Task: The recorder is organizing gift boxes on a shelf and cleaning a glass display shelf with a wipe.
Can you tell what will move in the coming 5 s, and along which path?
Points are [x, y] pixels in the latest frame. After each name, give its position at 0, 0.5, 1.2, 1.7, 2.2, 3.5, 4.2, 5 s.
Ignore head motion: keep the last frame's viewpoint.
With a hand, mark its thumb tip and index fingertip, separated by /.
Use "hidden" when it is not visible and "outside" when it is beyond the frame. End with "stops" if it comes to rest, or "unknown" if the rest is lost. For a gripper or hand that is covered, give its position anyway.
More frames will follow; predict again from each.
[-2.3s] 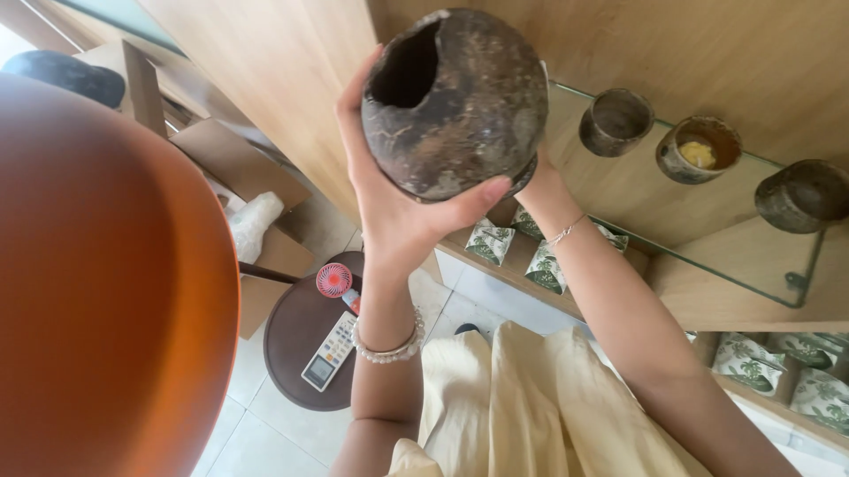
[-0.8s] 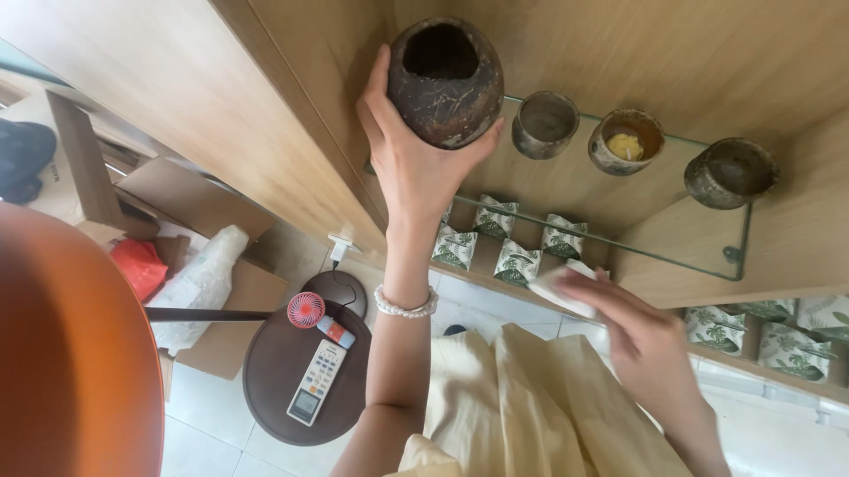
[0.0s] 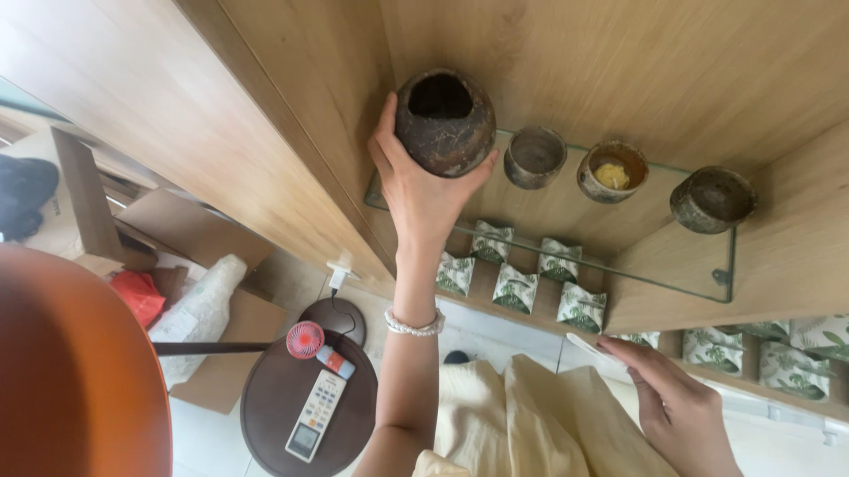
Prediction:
dark round ceramic vase: [444, 123] [448, 116] [441, 155] [441, 155] [441, 155] [441, 155] [441, 155] hidden
white cleaning wipe: [593, 350] [584, 337] [623, 396] outside outside [527, 389] [594, 416] outside
green leaf-print gift box: [454, 273] [454, 273] [454, 273] [454, 273] [454, 273] [461, 288] [474, 312] outside
left hand: [490, 156]/[388, 95] [493, 152]/[384, 89] [511, 296]/[450, 258] [709, 475]/[712, 440] outside [451, 310]/[458, 268] [478, 336]/[457, 298] outside
right hand: [627, 368]/[611, 339] [611, 350]/[600, 327] [658, 417]/[644, 394] outside outside [539, 398]/[534, 380] [605, 432]/[607, 418] outside

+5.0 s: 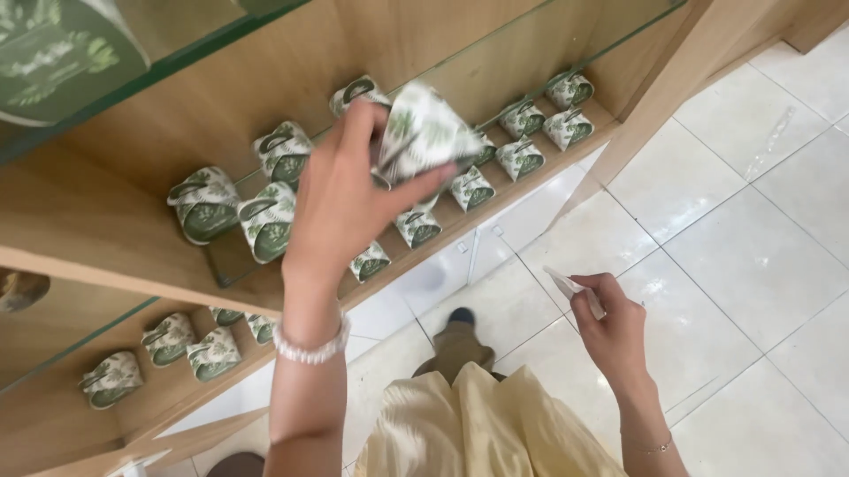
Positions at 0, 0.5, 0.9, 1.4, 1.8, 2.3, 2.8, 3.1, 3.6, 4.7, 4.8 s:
white cleaning wipe: [573, 290] [568, 165] [512, 97] [498, 99] [494, 104] [491, 110] [496, 113] [524, 125] [440, 315] [199, 395] [189, 389]
green leaf-print gift box: [424, 135] [447, 69] [450, 101] [449, 125] [442, 127] [440, 129] [385, 92] stops
left hand: [447, 172]/[380, 136] [460, 90]/[422, 34] [462, 115]/[424, 50] [478, 129]/[426, 88] [461, 210]/[424, 132] [459, 210]/[426, 144] [461, 217]/[403, 125] [461, 208]/[418, 161] [384, 394]/[365, 384] [147, 458]/[104, 461] [146, 447]/[105, 453]
right hand: [579, 293]/[576, 281] [578, 135]/[559, 132] [476, 128]/[464, 54] [473, 136]/[460, 81] [468, 141]/[459, 79] [466, 146]/[451, 84] [469, 154]/[456, 73] [491, 154]/[464, 99] [419, 348]/[397, 334] [158, 422]/[135, 392] [149, 415]/[125, 383]

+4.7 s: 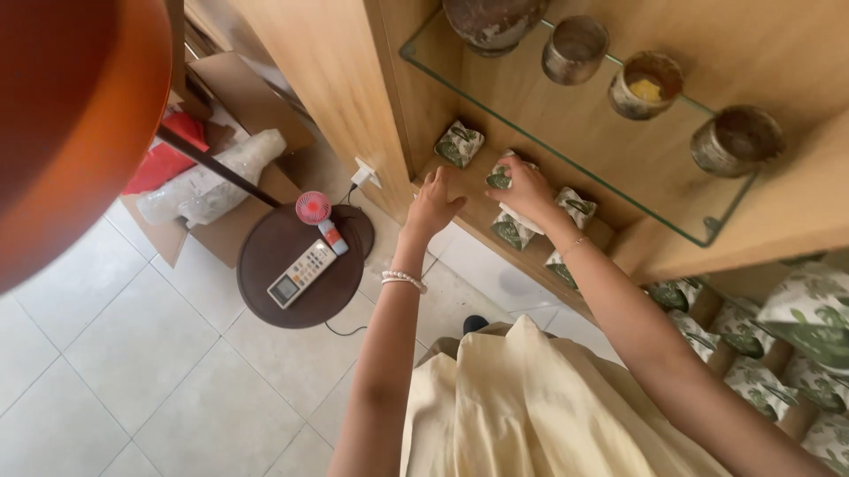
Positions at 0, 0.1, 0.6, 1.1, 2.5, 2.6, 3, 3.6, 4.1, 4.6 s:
white cleaning wipe: [517, 216] [510, 202] hidden hidden outside outside outside outside outside outside
green leaf-print gift box: [459, 143] [459, 143] [482, 147] [495, 169] outside outside outside outside outside outside
left hand: [465, 204]/[452, 172] [463, 195]/[449, 166] [468, 194]/[462, 165] [485, 215]/[481, 141] outside outside outside outside outside outside
right hand: [487, 195]/[501, 163] [482, 181]/[499, 149] [486, 178]/[510, 146] [499, 201]/[527, 171] outside outside outside outside outside outside

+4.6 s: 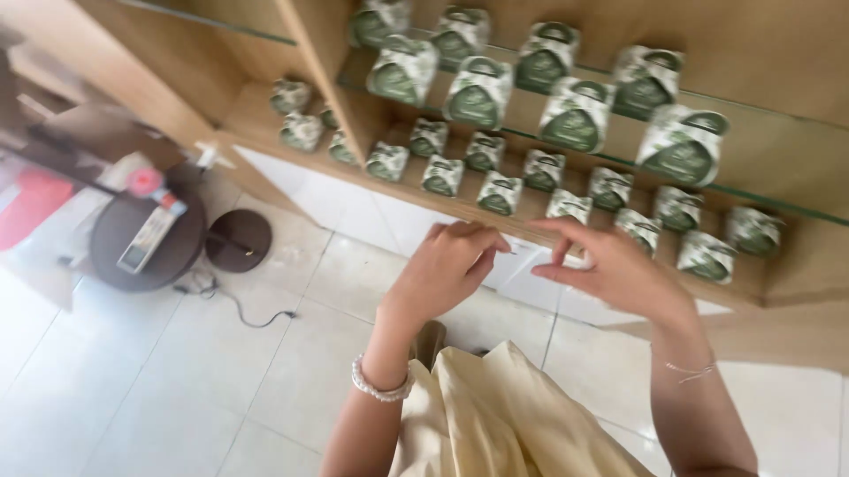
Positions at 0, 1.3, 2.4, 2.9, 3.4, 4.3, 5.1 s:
white cleaning wipe: [578, 262] [355, 188] hidden [379, 239] [495, 283] [773, 162] [733, 144]
green leaf-print gift box: [301, 130] [301, 130] [281, 159] [322, 163] [451, 186] [738, 46] [672, 55]
left hand: [488, 251]/[498, 249] [295, 173]/[278, 129] [296, 191]/[301, 154] [338, 198]/[355, 160] [446, 218]/[479, 169] [587, 135]/[621, 85] [577, 141]/[615, 96]
right hand: [537, 277]/[528, 223] [324, 176]/[337, 141] [323, 196]/[332, 161] [355, 208]/[376, 168] [469, 238]/[509, 192] [738, 106]/[808, 37] [678, 110]/[703, 35]

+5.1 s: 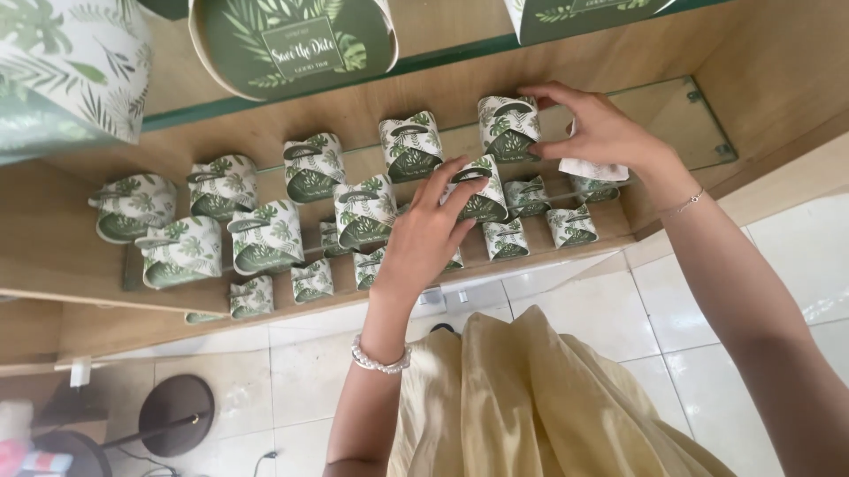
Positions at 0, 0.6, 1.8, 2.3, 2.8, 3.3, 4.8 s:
white cleaning wipe: [593, 167] [577, 172] [344, 424] [255, 399] [227, 312] [234, 290] [252, 377]
green leaf-print gift box: [102, 310] [102, 310] [102, 310] [102, 310] [102, 310] [155, 281] [105, 372]
left hand: [470, 225]/[482, 180] [478, 223]/[489, 175] outside outside [142, 371]/[104, 343] [180, 293]/[167, 254] [172, 380]/[165, 307]
right hand: [536, 154]/[522, 87] [522, 164]/[526, 79] [308, 433]/[291, 411] [203, 410]/[199, 381] [184, 309]/[176, 271] [198, 292]/[196, 261] [208, 366]/[205, 303]

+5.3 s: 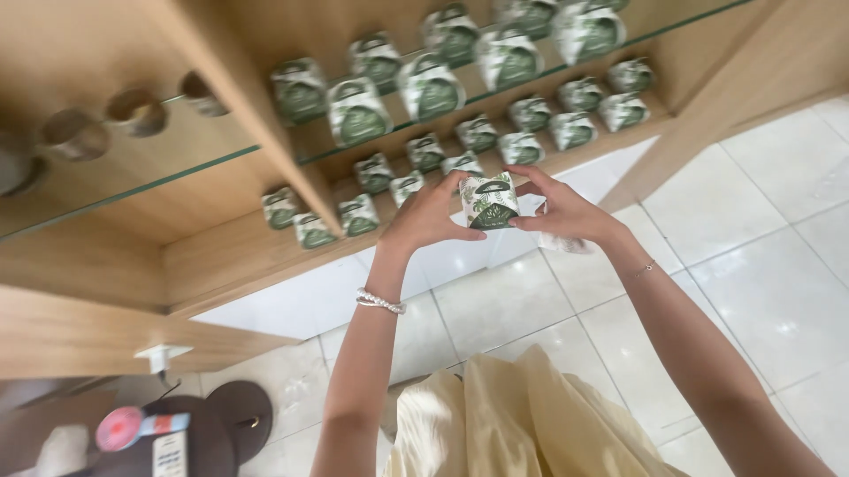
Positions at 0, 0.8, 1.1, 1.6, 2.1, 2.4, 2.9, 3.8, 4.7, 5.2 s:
white cleaning wipe: [564, 241] [822, 82] [809, 24] [697, 47] [686, 48] [715, 43] [690, 148] [470, 289] [423, 248] [440, 279]
green leaf-print gift box: [490, 201] outside outside outside outside outside outside hidden hidden hidden
left hand: [481, 241]/[469, 179] [669, 93]/[653, 18] [685, 124]/[678, 78] [653, 105]/[623, 66] [654, 90]/[607, 63] [652, 158]/[604, 142] [636, 200]/[578, 197] [427, 351]/[389, 344] [329, 245]/[313, 212] [354, 237]/[337, 203]
right hand: [513, 227]/[504, 167] [746, 55]/outside [736, 9]/outside [639, 51]/[622, 1] [625, 53]/outside [666, 41]/outside [638, 154]/[616, 133] [410, 310]/[402, 296] [377, 248]/[377, 235] [398, 260]/[401, 247]

